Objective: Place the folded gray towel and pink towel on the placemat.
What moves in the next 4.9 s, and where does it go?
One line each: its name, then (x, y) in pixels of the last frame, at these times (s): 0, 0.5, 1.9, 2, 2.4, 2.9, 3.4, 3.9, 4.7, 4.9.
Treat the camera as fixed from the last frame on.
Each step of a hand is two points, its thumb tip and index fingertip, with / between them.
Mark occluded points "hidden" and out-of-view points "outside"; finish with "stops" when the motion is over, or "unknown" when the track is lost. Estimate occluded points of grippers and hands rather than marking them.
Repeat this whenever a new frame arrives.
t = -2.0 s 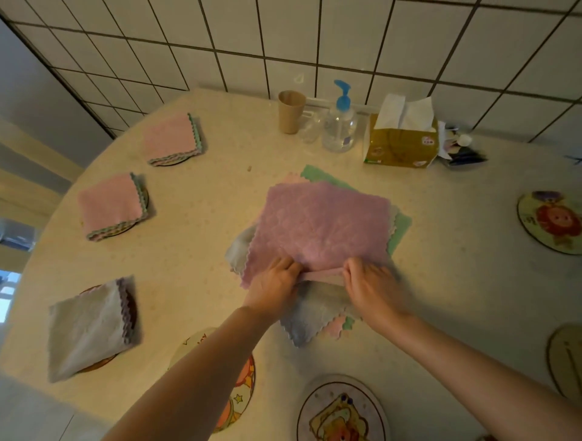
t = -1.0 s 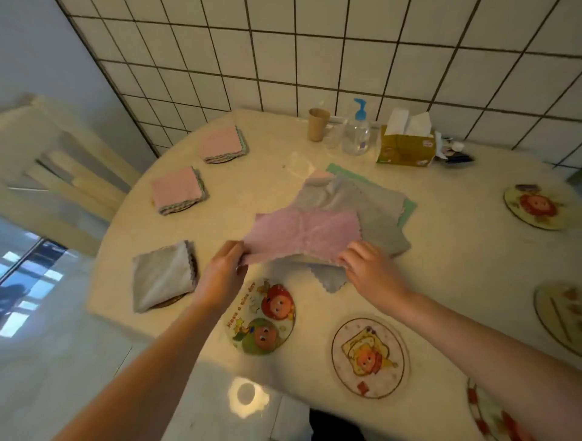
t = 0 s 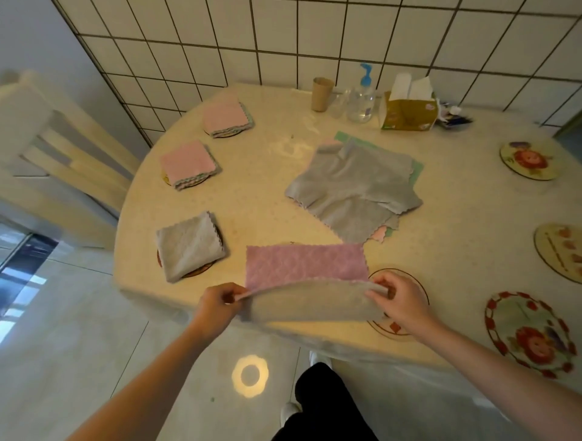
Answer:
purple and gray towel: (307, 286) (310, 255) (302, 271) (303, 271) (312, 264) (337, 269) (339, 286) (299, 270) (294, 279) (295, 280)
left hand: (246, 301)/(248, 301) (248, 253)/(253, 262) (268, 325)/(271, 296) (264, 323)/(265, 296) (268, 313)/(265, 294) (350, 314)/(340, 293) (337, 318)/(326, 296) (284, 305)/(289, 300) (297, 309)/(294, 327) (297, 311)/(296, 329)
right hand: (367, 293)/(370, 291) (358, 248)/(362, 253) (361, 316)/(344, 298) (361, 312)/(342, 296) (371, 312)/(345, 290) (379, 316)/(370, 316) (364, 276)/(332, 286) (303, 261)/(313, 262) (276, 265)/(279, 246) (278, 268)/(275, 258)

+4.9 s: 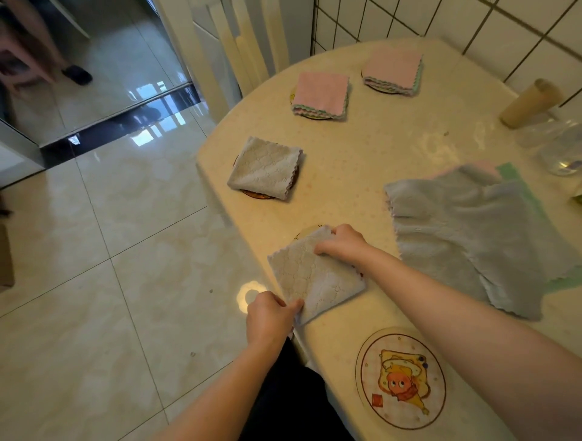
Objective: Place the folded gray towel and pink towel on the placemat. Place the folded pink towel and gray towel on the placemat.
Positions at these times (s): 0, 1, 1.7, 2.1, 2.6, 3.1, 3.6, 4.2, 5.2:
purple and gray towel: (315, 275) (331, 252) (355, 285) stops
purple and gray towel: (464, 238) (464, 238) (464, 238) (457, 240) (474, 225) (517, 244) (465, 379) (511, 370) (460, 388)
left hand: (300, 299)/(288, 312) (309, 266)/(295, 262) (337, 235)/(342, 219) (401, 276)/(425, 261) (422, 223)/(434, 210) (477, 233)/(486, 225) outside/(398, 425) (466, 349)/(470, 361) (421, 351)/(417, 350)
right hand: (317, 249)/(323, 237) (342, 234)/(350, 218) (408, 239)/(405, 232) (409, 289)/(419, 280) (505, 243)/(508, 248) outside outside outside outside

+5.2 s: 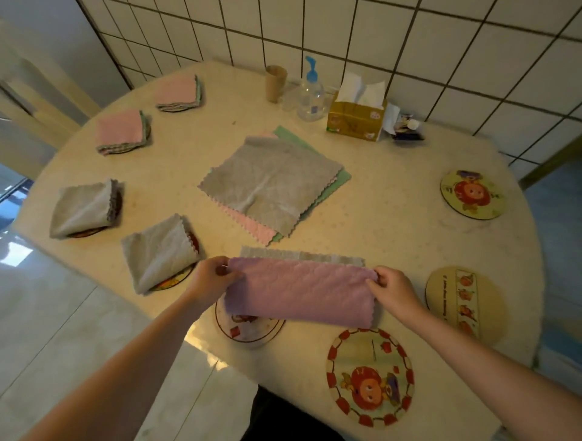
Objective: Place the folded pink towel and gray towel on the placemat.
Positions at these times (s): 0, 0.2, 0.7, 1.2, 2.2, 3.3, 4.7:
purple and gray towel: (301, 289) (301, 283) (301, 281) (302, 281) (305, 294) (298, 317) (300, 313)
left hand: (240, 275)/(237, 275) (246, 253)/(246, 257) (240, 244)/(233, 243) (279, 330)/(285, 299) (333, 341)/(333, 304) (292, 338)/(293, 362) (270, 307)/(269, 300)
right hand: (368, 282)/(369, 289) (365, 268)/(364, 274) (364, 262)/(370, 261) (372, 348)/(341, 319) (361, 348)/(338, 338) (341, 340)/(339, 340) (297, 293)/(315, 278)

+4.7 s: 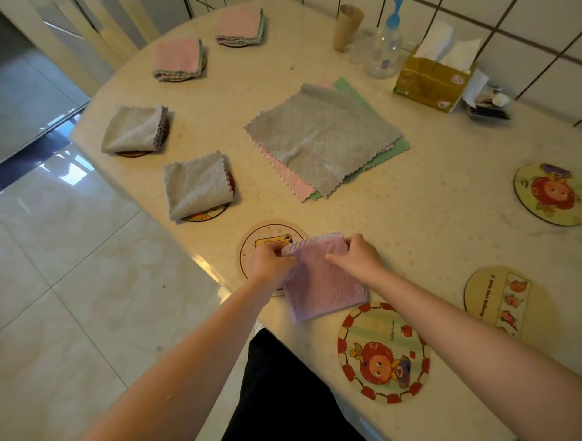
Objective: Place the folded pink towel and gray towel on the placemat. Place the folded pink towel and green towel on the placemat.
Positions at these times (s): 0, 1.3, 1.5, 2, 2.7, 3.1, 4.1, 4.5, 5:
purple and gray towel: (323, 276) (273, 260) stops
purple and gray towel: (323, 136) (323, 136) (323, 136) (320, 134) (332, 112) (371, 126) (408, 304) (405, 289) (402, 282)
left hand: (295, 262)/(296, 255) (223, 225)/(233, 216) (232, 201)/(248, 193) (289, 166)/(306, 149) (269, 104)/(281, 96) (297, 112)/(309, 101) (326, 322)/(347, 319) (355, 252)/(353, 260) (357, 233)/(352, 236)
right hand: (325, 255)/(346, 245) (304, 228)/(309, 220) (312, 205)/(315, 202) (311, 184)/(315, 180) (360, 121)/(361, 123) (429, 130)/(432, 121) (492, 394)/(495, 390) (500, 308)/(500, 304) (492, 285)/(490, 289)

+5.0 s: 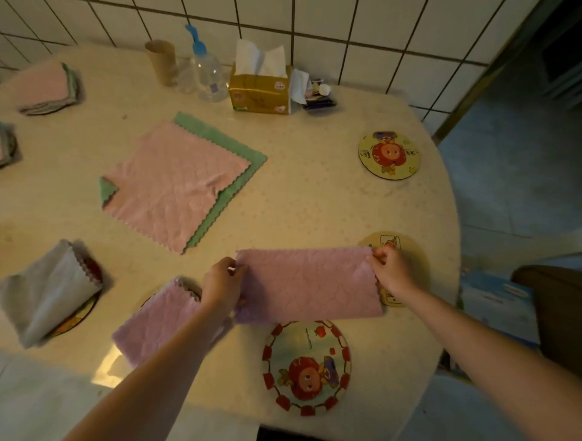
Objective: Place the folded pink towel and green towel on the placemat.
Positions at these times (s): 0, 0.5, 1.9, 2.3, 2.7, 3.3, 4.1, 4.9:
purple and gray towel: (307, 284) (312, 284) (324, 296) (343, 324) (319, 305) (312, 303) (316, 303) (300, 354)
left hand: (242, 263)/(241, 266) (276, 299)/(272, 271) (364, 331)/(350, 299) (371, 363)/(362, 331) (307, 318)/(316, 324) (293, 316)/(293, 318) (299, 304)/(282, 291) (259, 367)/(247, 361)
right hand: (370, 255)/(371, 258) (364, 275)/(361, 271) (389, 348)/(378, 349) (395, 315)/(370, 317) (348, 286)/(346, 291) (326, 273)/(335, 273) (333, 302)/(337, 271) (325, 343)/(326, 330)

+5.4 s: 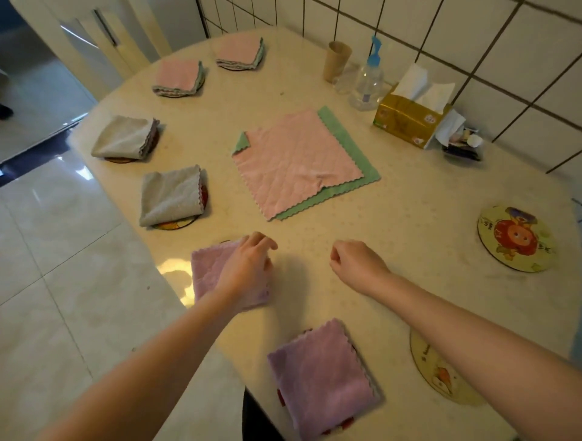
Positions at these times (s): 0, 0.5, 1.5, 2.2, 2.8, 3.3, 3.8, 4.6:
pink and green towel: (296, 162) (295, 155) (293, 138) (323, 116) (393, 278) (394, 286) (385, 270) (390, 264)
left hand: (269, 257)/(277, 244) (236, 184)/(255, 170) (245, 167)/(251, 155) (271, 110)/(272, 112) (319, 310)/(326, 307) (320, 280)/(326, 272) (341, 224)/(337, 224) (375, 303)/(392, 282)
right hand: (333, 257)/(335, 260) (262, 219)/(270, 211) (270, 161)/(275, 162) (370, 104)/(368, 110) (467, 352)/(470, 365) (475, 332)/(479, 334) (464, 263)/(464, 264) (438, 312)/(424, 295)

